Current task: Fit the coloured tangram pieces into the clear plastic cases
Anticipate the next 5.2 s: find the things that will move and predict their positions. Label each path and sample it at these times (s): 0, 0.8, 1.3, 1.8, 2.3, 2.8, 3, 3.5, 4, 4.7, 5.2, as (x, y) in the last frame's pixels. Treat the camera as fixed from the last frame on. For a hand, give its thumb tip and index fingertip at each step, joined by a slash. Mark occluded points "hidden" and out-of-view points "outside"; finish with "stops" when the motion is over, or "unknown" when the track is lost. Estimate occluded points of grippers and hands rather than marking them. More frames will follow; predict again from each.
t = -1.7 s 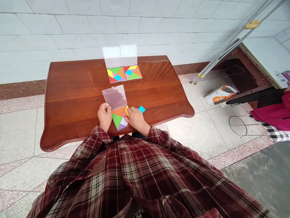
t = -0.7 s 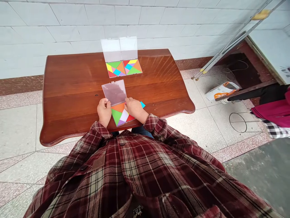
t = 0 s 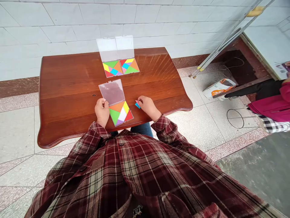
yellow parallelogram tangram piece: (126, 107) (127, 105) (137, 101) stops
red triangle tangram piece: (130, 116) (130, 116) (130, 116) (127, 118) (129, 111) (143, 99) stops
large orange triangle tangram piece: (118, 107) (118, 107) (118, 107) (118, 107) (118, 107) (118, 107) (118, 107) (118, 107) (115, 106) (149, 95) (144, 95)
right hand: (137, 100)/(138, 102) (130, 106)/(128, 104) (139, 102)/(138, 101) (132, 119)/(127, 116) (132, 111)/(134, 109) (145, 99)/(145, 99) (143, 98)/(142, 99) (121, 111)/(118, 106) (119, 108)/(117, 106) (151, 95)/(151, 92) (137, 102)/(135, 98)

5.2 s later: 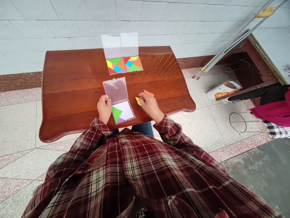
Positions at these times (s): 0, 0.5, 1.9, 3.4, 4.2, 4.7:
large green triangle tangram piece: (116, 113) (116, 113) (150, 99) (150, 99) (150, 99) hidden
small purple triangle tangram piece: (121, 120) (121, 120) (119, 120) (147, 96) (140, 91) (136, 92)
right hand: (139, 100)/(138, 97) (117, 117)/(118, 109) (119, 122)/(118, 117) (147, 96)/(145, 95) (142, 92)/(140, 92) (140, 92)/(137, 92)

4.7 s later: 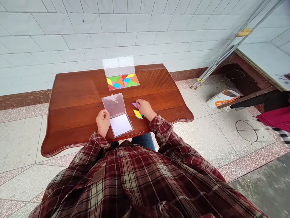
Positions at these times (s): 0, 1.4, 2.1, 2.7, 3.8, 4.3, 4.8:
red triangle tangram piece: (142, 110) (142, 110) (142, 109) (141, 107) (138, 104) (137, 103) (125, 118)
right hand: (138, 105)/(136, 105) (148, 109)/(146, 105) (144, 112)/(141, 107) (141, 110)/(140, 104) (139, 104)/(138, 103) (140, 103)/(137, 102) (127, 114)/(125, 114)

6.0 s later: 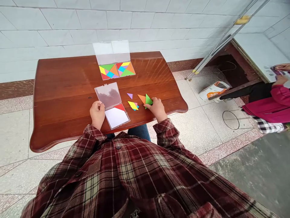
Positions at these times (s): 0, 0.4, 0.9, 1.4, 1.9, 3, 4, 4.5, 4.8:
large orange triangle tangram piece: (142, 98) (142, 98) (142, 98) (142, 98) (143, 98) (128, 101) (119, 121) stops
large green triangle tangram piece: (149, 101) (148, 102) (149, 100) (138, 102) (139, 106) stops
right hand: (145, 105)/(152, 100) (146, 105)/(152, 103) (151, 97)/(154, 99) (140, 99)/(143, 101) (145, 100)/(148, 97) (134, 100)/(131, 101) (121, 118)/(118, 117) (125, 115)/(122, 115) (141, 108)/(142, 102)

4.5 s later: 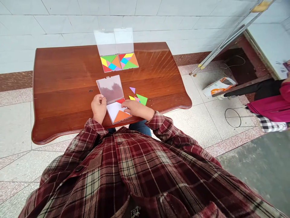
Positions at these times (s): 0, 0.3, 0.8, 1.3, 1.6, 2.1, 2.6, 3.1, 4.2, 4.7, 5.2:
large green triangle tangram piece: (143, 99) (142, 100) (143, 102) (147, 106) (135, 102) (115, 110) (113, 114) stops
right hand: (126, 109)/(123, 109) (143, 103)/(145, 97) (142, 107)/(145, 99) (145, 103)/(150, 103) (137, 101)/(139, 101) (118, 107)/(119, 107) (117, 111)/(117, 112) (126, 104)/(125, 105) (133, 103)/(134, 98) (131, 103)/(133, 98) (133, 101)/(133, 97)

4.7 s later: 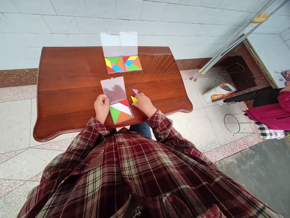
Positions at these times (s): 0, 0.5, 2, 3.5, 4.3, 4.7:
yellow parallelogram tangram piece: (134, 99) (134, 100) (126, 109) (127, 111) stops
right hand: (133, 104)/(135, 99) (135, 102)/(135, 99) (128, 107)/(128, 107) (128, 107)/(128, 106) (136, 106)/(139, 100) (135, 108)/(136, 100)

